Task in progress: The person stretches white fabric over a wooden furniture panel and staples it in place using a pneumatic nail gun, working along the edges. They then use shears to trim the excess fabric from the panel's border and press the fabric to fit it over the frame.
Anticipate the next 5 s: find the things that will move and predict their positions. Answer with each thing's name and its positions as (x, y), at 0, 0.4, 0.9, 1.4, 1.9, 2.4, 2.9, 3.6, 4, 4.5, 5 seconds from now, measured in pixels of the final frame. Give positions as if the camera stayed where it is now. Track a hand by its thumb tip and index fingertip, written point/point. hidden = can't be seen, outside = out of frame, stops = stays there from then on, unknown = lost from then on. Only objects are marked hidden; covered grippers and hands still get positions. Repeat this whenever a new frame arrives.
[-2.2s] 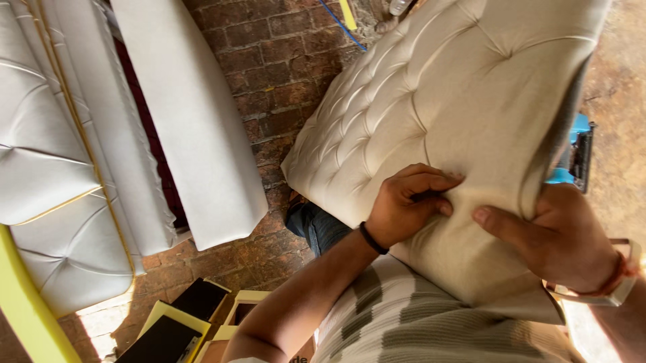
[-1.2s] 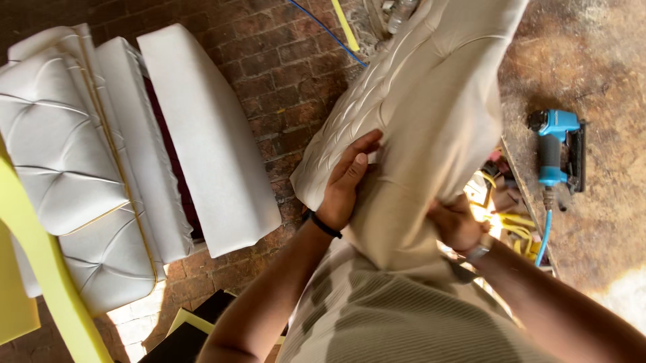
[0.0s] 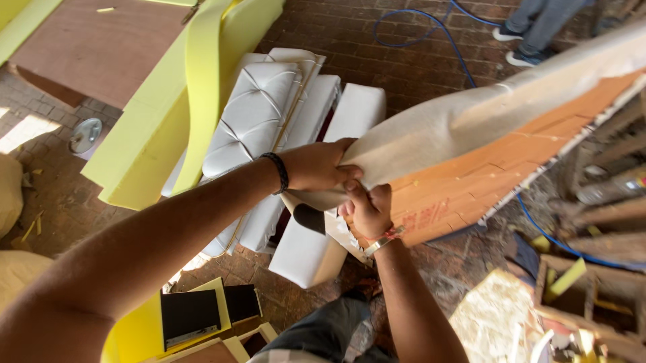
wooden panel upholstered in white tufted fabric: (485, 156) (458, 209) (464, 221) (519, 203) (505, 207) (481, 234) (522, 251) (564, 344) (527, 321) (528, 272) (509, 217)
blue pneumatic nail gun: outside outside outside (456, 308) (406, 273) outside outside stops
left hand: (360, 177)/(355, 148) (350, 196)/(350, 168) (364, 207)/(363, 148) (379, 212)/(380, 143) (367, 217)/(386, 139) (403, 239)/(414, 171) (455, 275)/(470, 198) outside outside (530, 327)/(554, 255) (539, 214)/(553, 158)
right hand: (345, 180)/(343, 191) outside outside (416, 280)/(437, 264) (386, 265)/(404, 264) outside (584, 335)/(566, 311) outside (602, 350)/(597, 323) (601, 299)/(578, 263) (545, 199)/(522, 190)

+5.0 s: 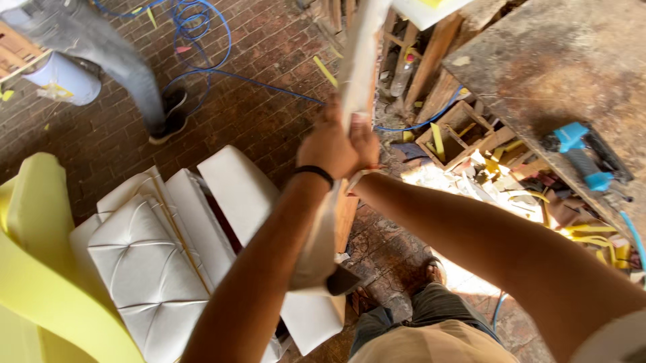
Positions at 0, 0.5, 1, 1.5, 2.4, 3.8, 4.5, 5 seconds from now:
wooden panel upholstered in white tufted fabric: (348, 141) (353, 150) (350, 146) (341, 131) (329, 123) (343, 145) (360, 124) (364, 88)
blue pneumatic nail gun: (586, 156) (586, 156) (548, 141) (445, 105) (369, 123) (383, 180) (511, 107) (502, 93)
left hand: (354, 125)/(328, 93) (310, 150)/(301, 91) (308, 149)/(298, 92) (308, 144)/(301, 89) (308, 162)/(278, 111) (310, 179)/(286, 138) (358, 30)/outside (360, 20)/outside
right hand: (352, 115)/(339, 122) (480, 157)/(485, 145) (501, 151)/(532, 146) (379, 148)/(381, 128) (344, 158)/(351, 151) (372, 197)/(374, 189) (493, 117)/(501, 106) outside

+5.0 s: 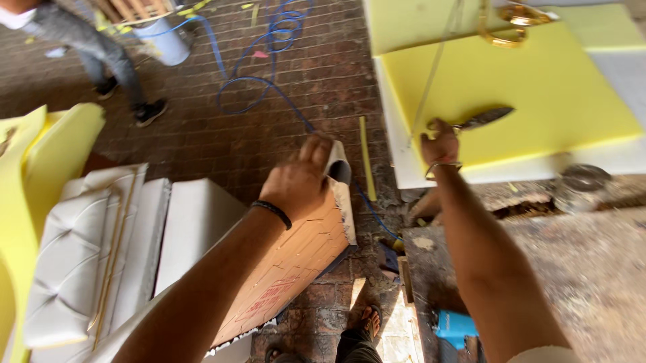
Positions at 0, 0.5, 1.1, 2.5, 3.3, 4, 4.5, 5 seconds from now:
wooden panel upholstered in white tufted fabric: (283, 257) (279, 251) (256, 251) (253, 229) (253, 230) (254, 233) (253, 231) (261, 224)
large metal shears: (469, 123) (477, 133) (385, 210) (266, 202) (270, 199) (280, 199) (296, 200) (341, 155)
left hand: (327, 182)/(326, 134) (326, 183)/(327, 141) (302, 146)/(301, 139) (292, 122)/(292, 125) (291, 123)/(293, 127) (293, 125)/(293, 129) (296, 118)/(299, 119) (299, 113)/(292, 106)
right hand: (418, 129)/(431, 115) (446, 126)/(452, 133) (363, 242)/(361, 252) (258, 235)/(260, 253) (263, 233)/(261, 247) (272, 231)/(272, 244) (283, 237)/(288, 252) (344, 182)/(367, 182)

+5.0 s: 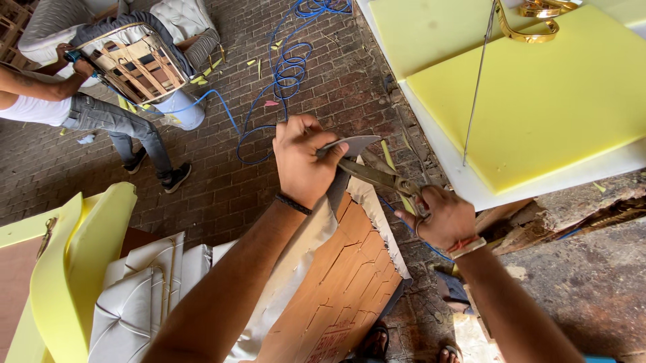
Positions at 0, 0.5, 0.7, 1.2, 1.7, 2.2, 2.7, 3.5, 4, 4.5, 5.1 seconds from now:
wooden panel upholstered in white tufted fabric: (328, 277) (319, 280) (303, 286) (274, 292) (258, 269) (224, 303) (196, 320) (202, 344) (211, 327) (218, 310) (225, 305)
large metal shears: (396, 183) (390, 161) (384, 159) (320, 199) (263, 301) (252, 334) (215, 315) (233, 298) (231, 294) (229, 299) (226, 302)
left hand: (345, 147)/(337, 141) (345, 149)/(337, 142) (340, 143)/(338, 137) (233, 264)/(206, 226) (133, 329)/(116, 320) outside outside (101, 352)/(94, 346) (104, 335)/(98, 329) (108, 316)/(116, 310) (114, 311)/(123, 298)
right hand: (398, 210)/(423, 206) (396, 183)/(418, 171) (388, 181)/(411, 169) (347, 222)/(368, 211) (288, 330)/(306, 314) (279, 356)/(288, 331) (244, 324)/(253, 302) (254, 311)/(269, 291) (254, 305)/(269, 285) (251, 319)/(268, 294) (249, 317)/(266, 294)

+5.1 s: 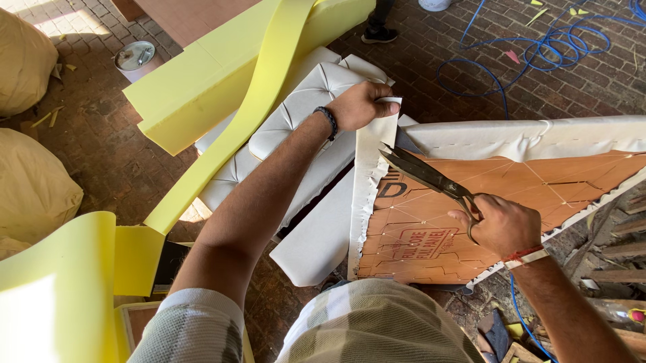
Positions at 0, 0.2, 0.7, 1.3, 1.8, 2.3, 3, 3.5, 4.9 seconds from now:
wooden panel upholstered in white tufted fabric: (474, 192) (477, 194) (475, 208) (471, 192) (464, 186) (453, 184) (453, 179) (457, 179) (467, 188)
large metal shears: (442, 185) (440, 187) (420, 211) (422, 181) (414, 184) (381, 185) (350, 130) (343, 106) (372, 142)
small fabric offcut with dark backing: hidden hidden hidden hidden hidden hidden (327, 133) (328, 138) (307, 149)
left hand: (399, 108)/(394, 103) (400, 116)/(393, 115) (380, 133)/(377, 134) (379, 116)/(370, 109) (357, 131)/(360, 129) (346, 172)/(323, 142) (314, 116)/(298, 109) (313, 122)/(298, 115) (302, 120)/(282, 107)
right hand: (450, 213)/(481, 214) (450, 215)/(479, 216) (440, 233)/(467, 235) (435, 207)/(462, 205) (424, 229)/(441, 228) (398, 252)/(399, 257) (352, 219)/(350, 225) (346, 208)/(346, 218) (372, 210)/(373, 233)

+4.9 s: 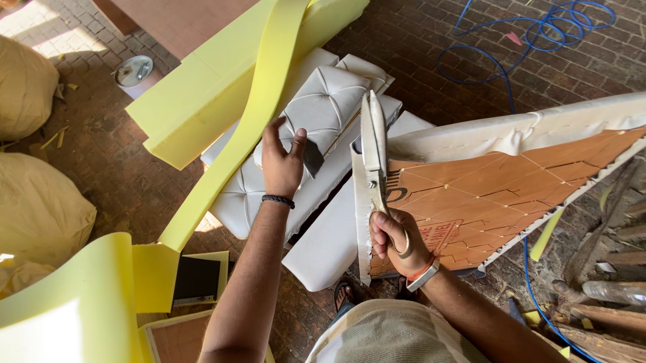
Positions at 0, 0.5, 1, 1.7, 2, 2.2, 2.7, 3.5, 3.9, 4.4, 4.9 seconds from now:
wooden panel upholstered in white tufted fabric: (474, 187) (502, 227) (538, 270) (580, 290) outside outside outside outside outside (637, 355) (596, 314)
large metal shears: (376, 176) (638, 328) outside outside stops
left hand: (304, 129)/(283, 117) (458, 201)/(433, 148) (463, 222)/(449, 177) (639, 238)/outside outside outside outside outside outside outside outside
right hand: (380, 214)/(382, 236) (496, 272)/(486, 293) outside outside outside outside outside outside outside outside outside

